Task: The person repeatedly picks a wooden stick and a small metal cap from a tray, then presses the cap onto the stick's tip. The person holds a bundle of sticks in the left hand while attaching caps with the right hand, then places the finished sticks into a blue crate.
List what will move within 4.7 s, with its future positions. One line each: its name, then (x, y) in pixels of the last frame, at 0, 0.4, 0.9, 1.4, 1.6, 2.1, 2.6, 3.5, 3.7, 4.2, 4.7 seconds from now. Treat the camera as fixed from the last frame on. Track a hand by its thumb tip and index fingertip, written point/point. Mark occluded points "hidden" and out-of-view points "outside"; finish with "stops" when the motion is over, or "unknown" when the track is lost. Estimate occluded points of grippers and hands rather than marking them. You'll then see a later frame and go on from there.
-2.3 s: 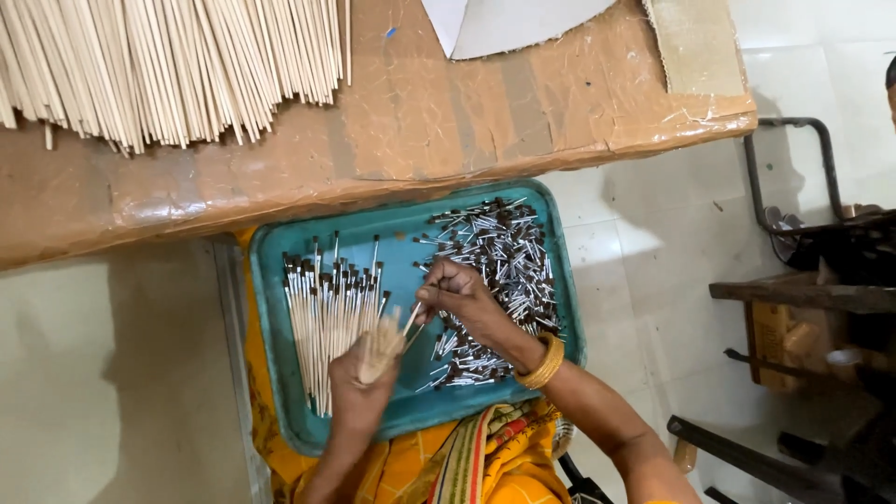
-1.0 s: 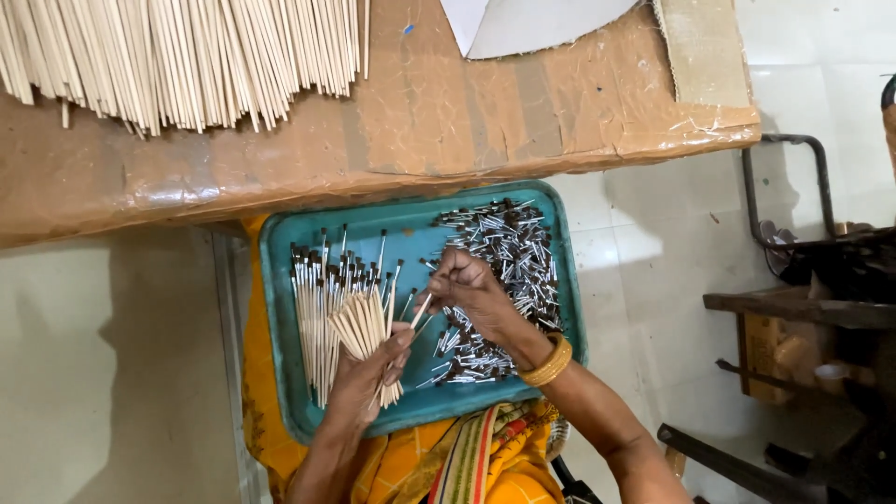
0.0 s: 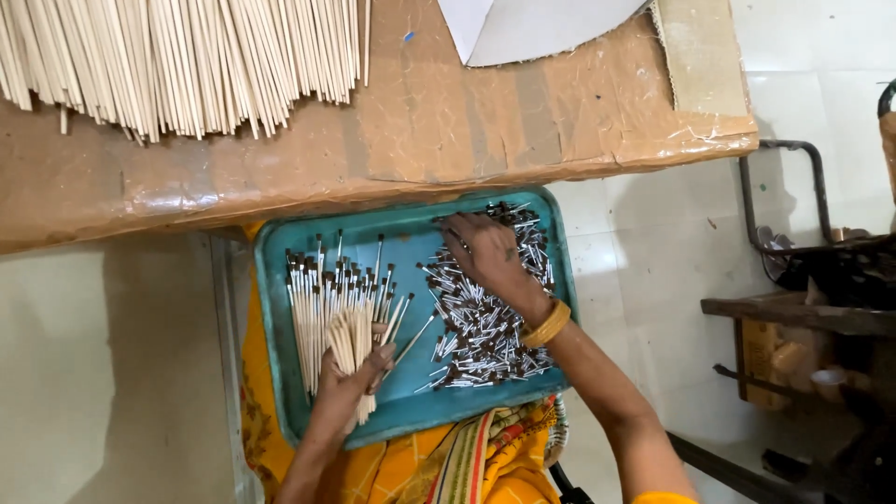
bundle of wooden sticks: (353, 350) (371, 345) (392, 357) (342, 347) (383, 341) (355, 341) (399, 359) (362, 345) (386, 354) (347, 349) (367, 343)
wooden stick: hidden hidden hidden hidden hidden (396, 337) (412, 324) hidden hidden hidden hidden
left hand: (385, 352)/(384, 332) (399, 342)/(411, 330) (387, 362)/(392, 332) (366, 353)/(375, 337) (393, 356)/(393, 343) (388, 339)/(393, 327) (396, 360)/(398, 337) (397, 344)/(401, 333) (395, 362)/(398, 338) (370, 357)/(376, 344) (397, 345)/(404, 334)
right hand: (448, 237)/(445, 227) (449, 271)/(449, 275) (423, 284)/(429, 292) (440, 242)/(429, 229) (440, 242)/(435, 234) (435, 274)/(433, 279) (423, 292)/(422, 298) (431, 280)/(434, 284) (423, 293)/(427, 298) (443, 247)/(435, 235) (441, 276)/(441, 280)

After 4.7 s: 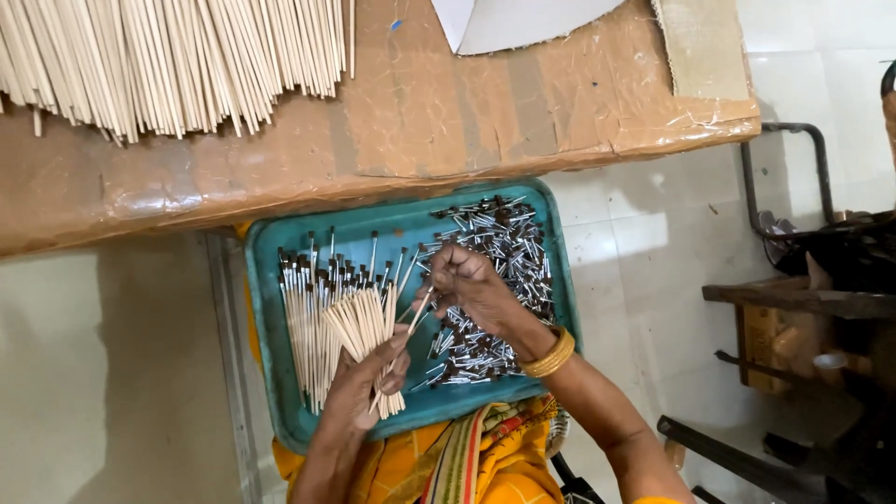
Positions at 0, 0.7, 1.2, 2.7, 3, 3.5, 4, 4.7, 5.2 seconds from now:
bundle of wooden sticks: (365, 340) (350, 328) (359, 334) (341, 346) (344, 361) (365, 344) (356, 332) (403, 357) (331, 347)
wooden stick: (416, 319) (385, 312) (409, 315) hidden hidden hidden hidden hidden hidden
left hand: (396, 342)/(403, 331) (371, 315)/(395, 309) (400, 333)/(395, 310) (358, 344)/(352, 331) (374, 359)/(378, 342) (377, 358)/(379, 347) (391, 335)/(390, 331) (413, 348)/(403, 326) (355, 347)/(364, 346)
right hand: (439, 272)/(438, 275) (414, 334)/(417, 333) (435, 265)/(434, 269) (461, 275)/(454, 260) (460, 285)/(449, 267) (436, 260)/(413, 236) (428, 254)/(427, 253) (428, 278)/(434, 285) (433, 240)/(427, 230)

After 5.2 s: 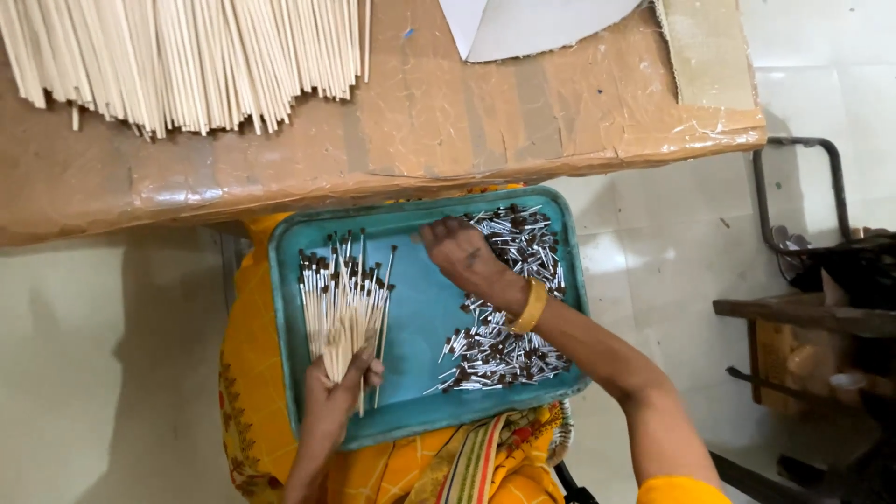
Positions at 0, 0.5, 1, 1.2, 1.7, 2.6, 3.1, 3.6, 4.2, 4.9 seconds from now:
bundle of wooden sticks: (340, 350) (362, 339) (363, 345) (360, 335) (344, 333) (368, 341) (370, 340) (373, 348) (360, 356) (373, 337)
wooden stick: hidden (413, 318) (390, 317) hidden hidden hidden hidden hidden hidden hidden
left hand: (363, 351)/(372, 349) (396, 339)/(403, 328) (374, 352)/(373, 334) (375, 343)/(370, 326) (367, 335)/(366, 315) (397, 337)/(411, 323) (412, 338)/(412, 326) (410, 346)/(413, 334) (378, 366)/(383, 354) (410, 343)/(405, 320)
right hand: (443, 246)/(438, 237) (437, 272)/(438, 279) (441, 240)/(437, 225) (440, 239)/(441, 237) (456, 246)/(443, 236) (451, 266)/(449, 272) (446, 284)/(449, 288) (448, 290)/(452, 290) (455, 240)/(448, 226) (450, 273)/(447, 277)

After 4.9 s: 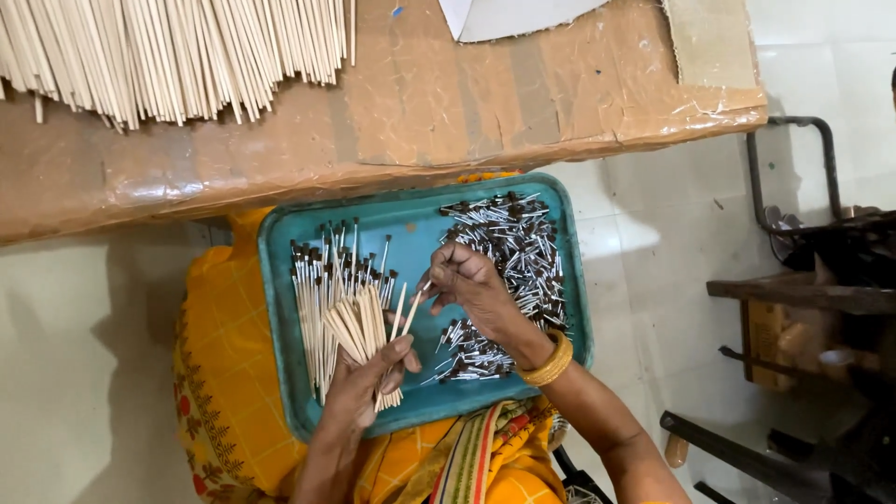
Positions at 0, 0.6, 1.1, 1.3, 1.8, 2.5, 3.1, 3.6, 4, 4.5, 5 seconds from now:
bundle of wooden sticks: (363, 337) (375, 355) (340, 346) (344, 340) (358, 338) (357, 356) (350, 337) (345, 337) (355, 337) (357, 339) (377, 356)
wooden stick: (407, 322) (405, 318) (387, 343) stops
wooden stick: hidden hidden hidden hidden (394, 332) (385, 273) (385, 273) (385, 273) (385, 273) (385, 273) hidden
left hand: (401, 342)/(395, 319) (366, 365)/(368, 330) (374, 340)/(373, 322) (381, 336)/(380, 321) (389, 335)/(406, 324) (376, 357)/(373, 342) (387, 341)/(382, 342) (380, 336)/(382, 324) (385, 337)/(396, 325) (394, 338)/(400, 331) (368, 369)/(374, 341)
right hand: (438, 269)/(436, 273) (436, 280)/(433, 278) (454, 247)/(439, 238) (444, 242)/(434, 230) (433, 263)/(430, 270) (439, 237)/(436, 228) (438, 232)/(435, 227) (420, 243)/(425, 238) (438, 267)/(435, 267) (423, 283)/(423, 288) (375, 265)/(368, 247)

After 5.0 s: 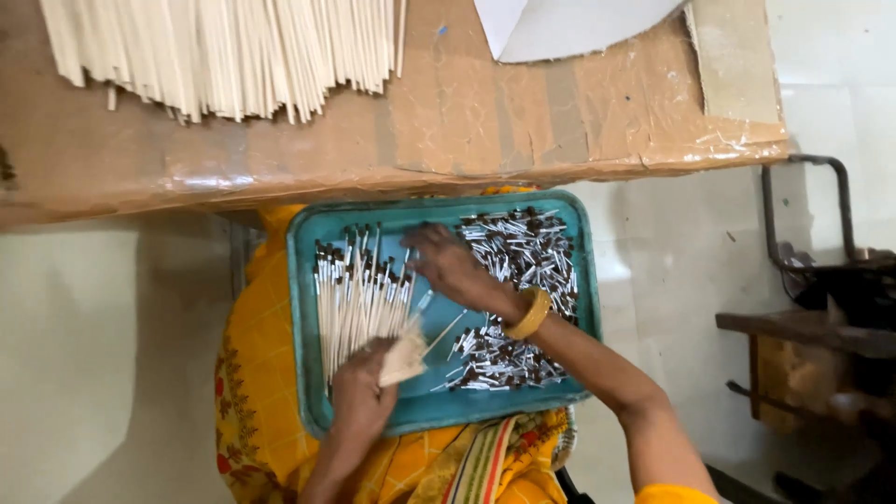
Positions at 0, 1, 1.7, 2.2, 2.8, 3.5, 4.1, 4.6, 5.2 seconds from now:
bundle of wooden sticks: (402, 358) (456, 360) (391, 323) (397, 328) (395, 346) (397, 325) (416, 348) (374, 337) (392, 330)
wooden stick: hidden hidden hidden hidden hidden hidden hidden (419, 315) (441, 314)
left hand: (391, 370)/(400, 343) (432, 376)/(441, 351) (425, 330)/(425, 310) (426, 334)/(436, 321) (395, 357)/(397, 331) (425, 330)/(432, 318) (404, 354)/(409, 325) (411, 337)/(412, 320) (425, 332)/(431, 320)
right hand: (407, 269)/(402, 252) (480, 248)/(469, 230) (478, 259)/(483, 258) (480, 272)/(476, 279) (474, 259)/(466, 247) (476, 268)/(472, 273) (442, 281)/(445, 290) (460, 255)/(465, 251) (473, 269)/(473, 273)

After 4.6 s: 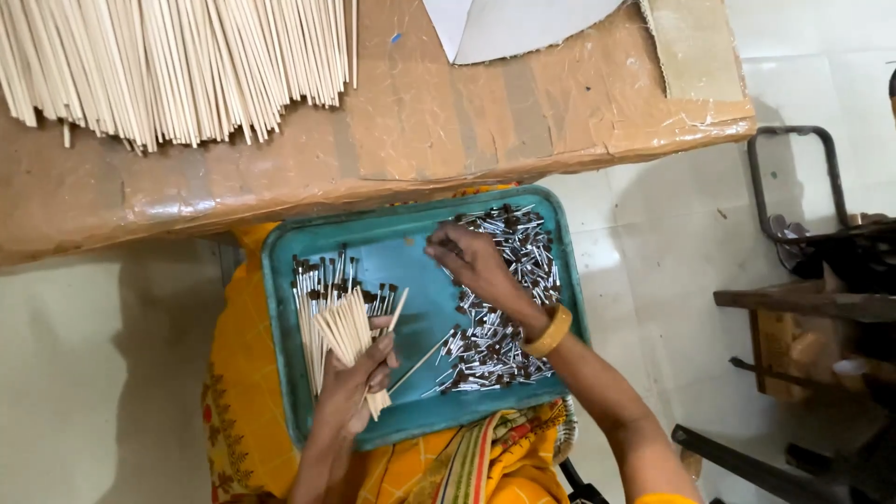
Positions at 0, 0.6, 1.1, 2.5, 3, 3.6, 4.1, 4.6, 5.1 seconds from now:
bundle of wooden sticks: (350, 343) (367, 335) (395, 336) (360, 338) (352, 352) (366, 337) (371, 349) (344, 336) (376, 336)
wooden stick: (395, 318) (416, 316) (403, 295) hidden hidden hidden hidden hidden hidden
wooden stick: hidden hidden hidden hidden hidden (412, 316) (399, 320) (393, 341) hidden
left hand: (387, 341)/(388, 323) (400, 335)/(407, 321) (380, 341)/(384, 313) (389, 336)/(398, 323) (365, 361)/(367, 348) (396, 339)/(404, 323) (363, 358)/(364, 335) (375, 335)/(375, 316) (402, 333)/(411, 315)
right hand: (432, 253)/(437, 248) (444, 267)/(445, 271) (438, 268)/(434, 265) (428, 274)/(433, 279) (440, 234)/(432, 220) (437, 267)/(437, 274) (448, 277)/(442, 274) (451, 234)/(450, 219) (447, 261)/(447, 264)

